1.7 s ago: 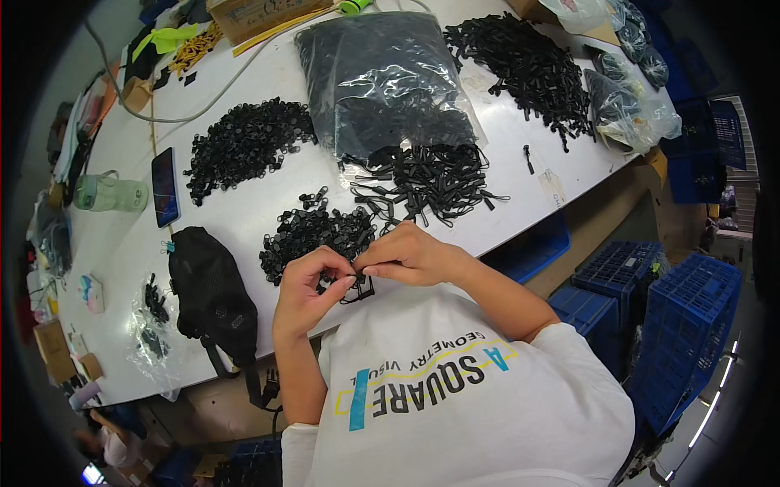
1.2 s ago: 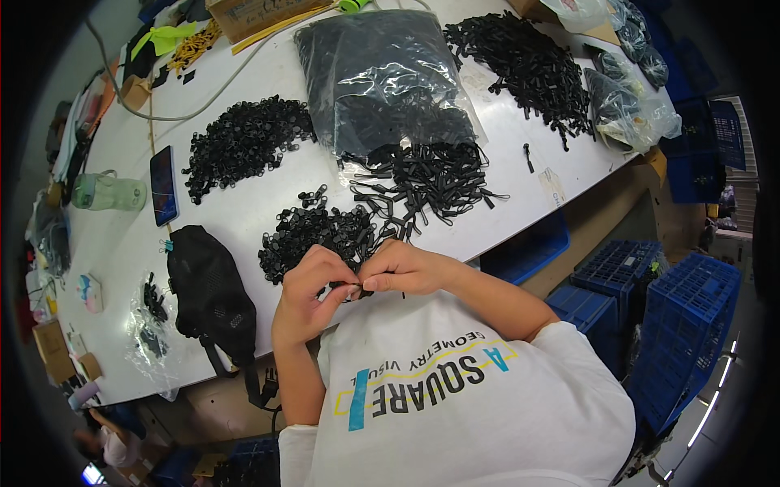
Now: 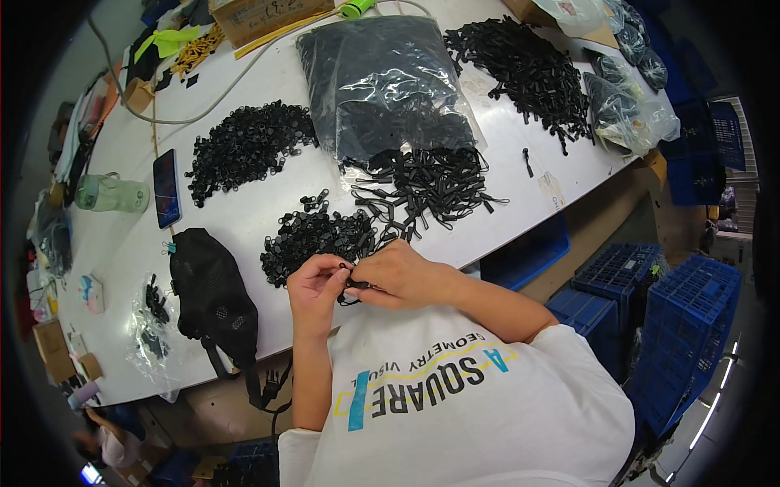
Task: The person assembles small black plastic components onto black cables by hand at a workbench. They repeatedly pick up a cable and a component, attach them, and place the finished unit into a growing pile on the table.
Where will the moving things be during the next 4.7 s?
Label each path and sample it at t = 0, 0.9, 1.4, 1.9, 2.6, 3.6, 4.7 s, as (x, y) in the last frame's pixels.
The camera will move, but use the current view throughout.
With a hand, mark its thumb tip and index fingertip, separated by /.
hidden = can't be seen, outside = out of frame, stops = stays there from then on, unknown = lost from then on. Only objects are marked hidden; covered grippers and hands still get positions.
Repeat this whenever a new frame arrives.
black cord zipper pull: (356, 282) (349, 268) (346, 263) (349, 280) (374, 272) (421, 177) (450, 211)
left hand: (341, 269)/(340, 263) (348, 271)/(347, 256) (327, 254)/(327, 257) (340, 264)/(337, 270) (316, 276)/(312, 285) (311, 276)/(320, 285) (318, 306)/(302, 298)
right hand: (354, 295)/(369, 285) (359, 273)/(367, 264) (352, 271)/(365, 264) (353, 287)/(366, 280) (380, 280)/(397, 270) (419, 172)/(408, 159) (459, 175)/(452, 205)

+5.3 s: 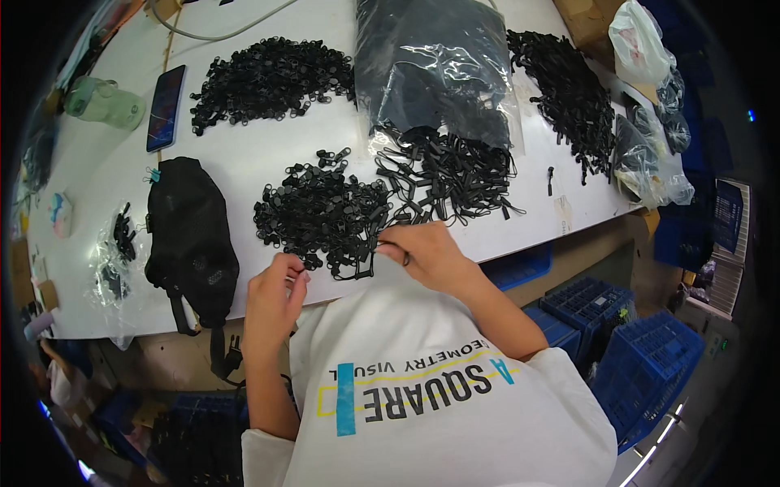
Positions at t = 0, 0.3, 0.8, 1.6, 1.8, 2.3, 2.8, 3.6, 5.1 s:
black cord zipper pull: (396, 251) (363, 294) (382, 304) (406, 258) (413, 275) (387, 277) (383, 269) (381, 279) (370, 263)
small black zipper slider: (296, 270) (348, 286) (367, 301) (381, 276) (385, 270) (361, 267) (364, 250) (365, 263) (357, 251)
left hand: (306, 280)/(300, 271) (339, 305)/(345, 296) (352, 312)/(359, 303) (350, 268)/(333, 255) (378, 269)/(360, 280) (350, 249)/(345, 263) (362, 254)/(367, 244) (359, 261)/(359, 258) (373, 272)/(364, 265)
right hand: (381, 249)/(387, 241) (369, 294)/(360, 286) (378, 309)/(373, 305) (388, 270)/(383, 267) (386, 277)/(390, 261) (376, 280)/(395, 271) (373, 280)/(384, 270) (369, 283)/(384, 275) (370, 270)/(380, 262)

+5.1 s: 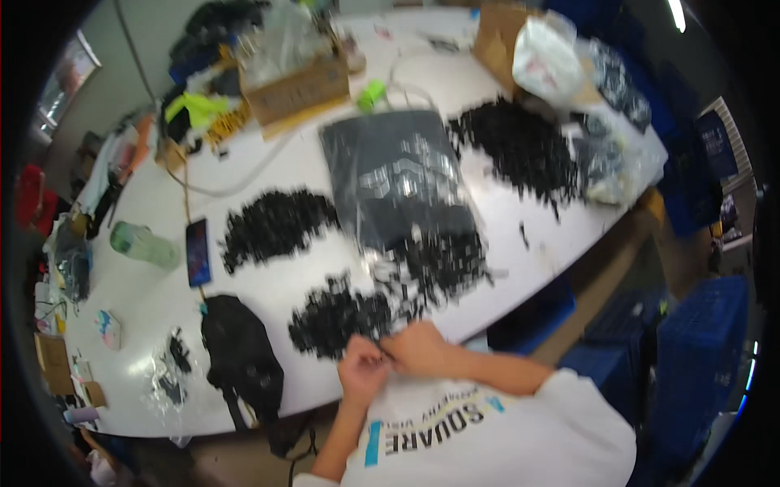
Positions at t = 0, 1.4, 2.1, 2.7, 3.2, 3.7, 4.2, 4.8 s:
black cord zipper pull: (385, 353) (382, 382) (498, 252) (433, 319) (443, 323) (410, 335) stops
small black zipper slider: (372, 346) (359, 376) hidden hidden hidden hidden hidden hidden
small black zipper slider: hidden hidden hidden hidden hidden (311, 355) (308, 350) (334, 336)
left hand: (388, 359)/(379, 355) (353, 374)/(343, 379) (312, 350)/(313, 358) (323, 371)/(310, 369) (317, 359)/(303, 351) (316, 356)/(306, 352) (314, 355)/(307, 352) (337, 337)/(333, 335)
right hand: (387, 359)/(394, 351) (386, 386)/(402, 376) (499, 235)/(489, 240) (434, 295)/(425, 318) (449, 295)/(437, 323) (414, 330)/(410, 333) (401, 335)/(396, 325) (411, 316)/(405, 326)

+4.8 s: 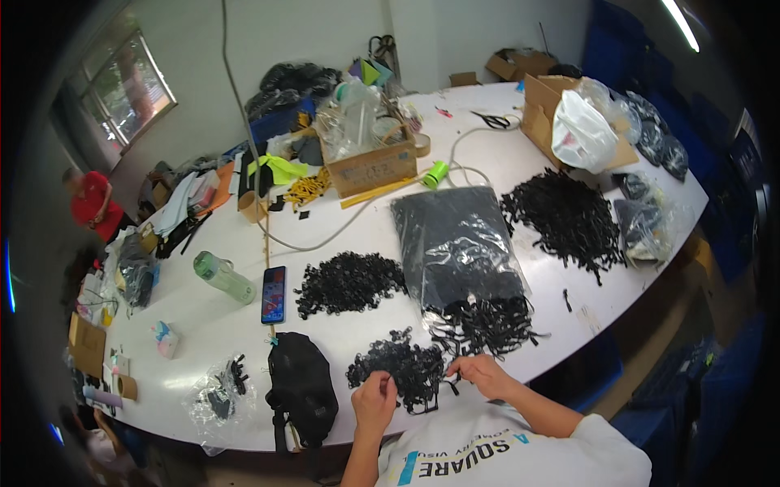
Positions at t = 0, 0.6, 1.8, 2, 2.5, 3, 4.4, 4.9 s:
black cord zipper pull: (453, 381) (461, 373) (411, 303) (426, 289) (393, 302) (395, 295) (400, 300) (395, 294)
small black zipper slider: (389, 380) (389, 299) (372, 303) (378, 305) (387, 298) stops
left hand: (391, 381)/(388, 379) (387, 300)/(383, 298) (369, 289)/(365, 290) (376, 294)/(372, 295) (383, 293)/(378, 299) (387, 295)/(380, 301) (395, 298)/(391, 305) (389, 289)/(392, 304)
right hand: (458, 366)/(453, 376) (465, 370)/(470, 375) (407, 308)/(410, 301) (402, 310)/(415, 306) (403, 307)/(411, 305) (407, 307)/(405, 302) (412, 310)/(410, 305) (392, 303)/(406, 298)

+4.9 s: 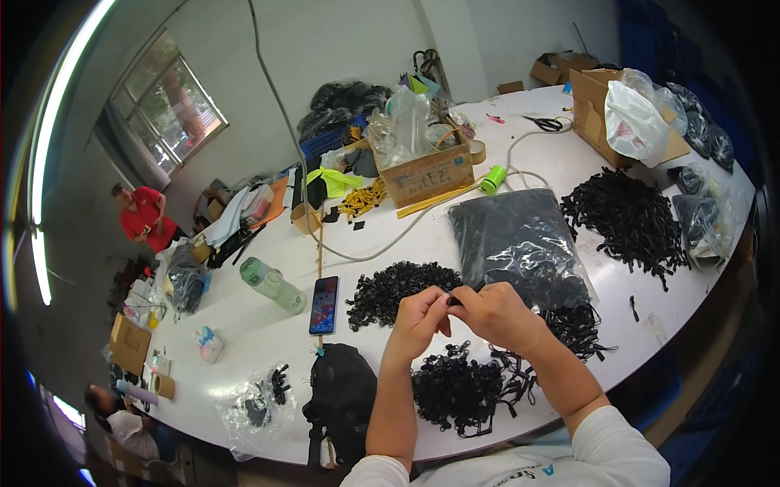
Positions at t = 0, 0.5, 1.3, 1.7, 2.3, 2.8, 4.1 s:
black cord zipper pull: (453, 301) (462, 297) (468, 308) (470, 303) (465, 298) (464, 302) (468, 283)
left hand: (446, 295)/(449, 312) (440, 297)/(441, 304) (451, 294)/(456, 291) (451, 299)/(454, 291) (456, 300)/(460, 286) (457, 297)/(454, 293) (436, 321)/(429, 309)
right hand: (450, 311)/(465, 304) (454, 310)/(468, 303) (452, 317)/(459, 310) (456, 309)/(462, 301) (466, 298)/(476, 298) (462, 305)/(477, 305) (495, 265)/(505, 269)

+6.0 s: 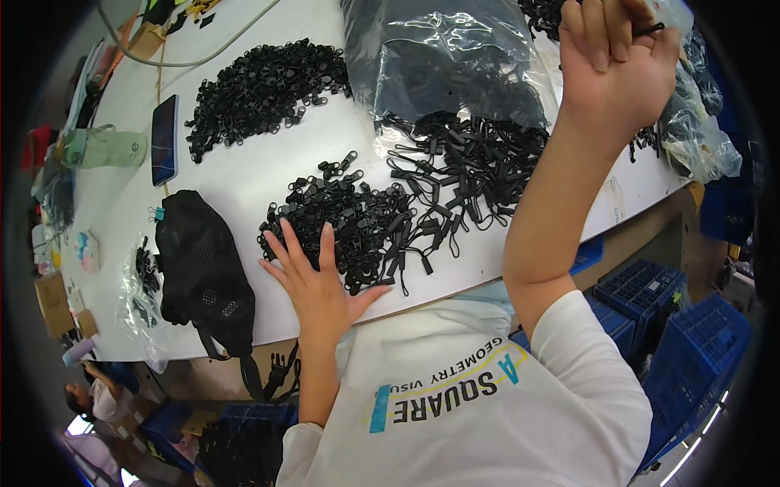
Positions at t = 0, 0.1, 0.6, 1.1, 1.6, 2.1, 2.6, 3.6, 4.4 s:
black cord zipper pull: (648, 29) (650, 28) (642, 16) (645, 16) (655, 20) outside (378, 3) (280, 83) (318, 86)
small black zipper slider: hidden hidden hidden hidden hidden hidden (319, 139) (272, 77) (296, 74)
pile of black zipper sliders: (339, 228) (342, 223) (336, 208) (342, 208) (350, 210) (343, 209) stops
left hand: (389, 286)/(327, 224) (382, 273)/(324, 213) (358, 250)/(300, 197) (314, 209)/(266, 175) (320, 155)/(303, 132) (337, 145)/(331, 133) (314, 133)/(302, 134) (266, 72)/(271, 91) (294, 72)/(306, 65)
right hand: (680, 23)/outside (677, 21)/outside (667, 9)/(643, 32) (677, 21)/(651, 34) (678, 25)/(655, 40) outside (402, 8)/(406, 38) (310, 108)/(312, 104) (310, 107)/(335, 98)

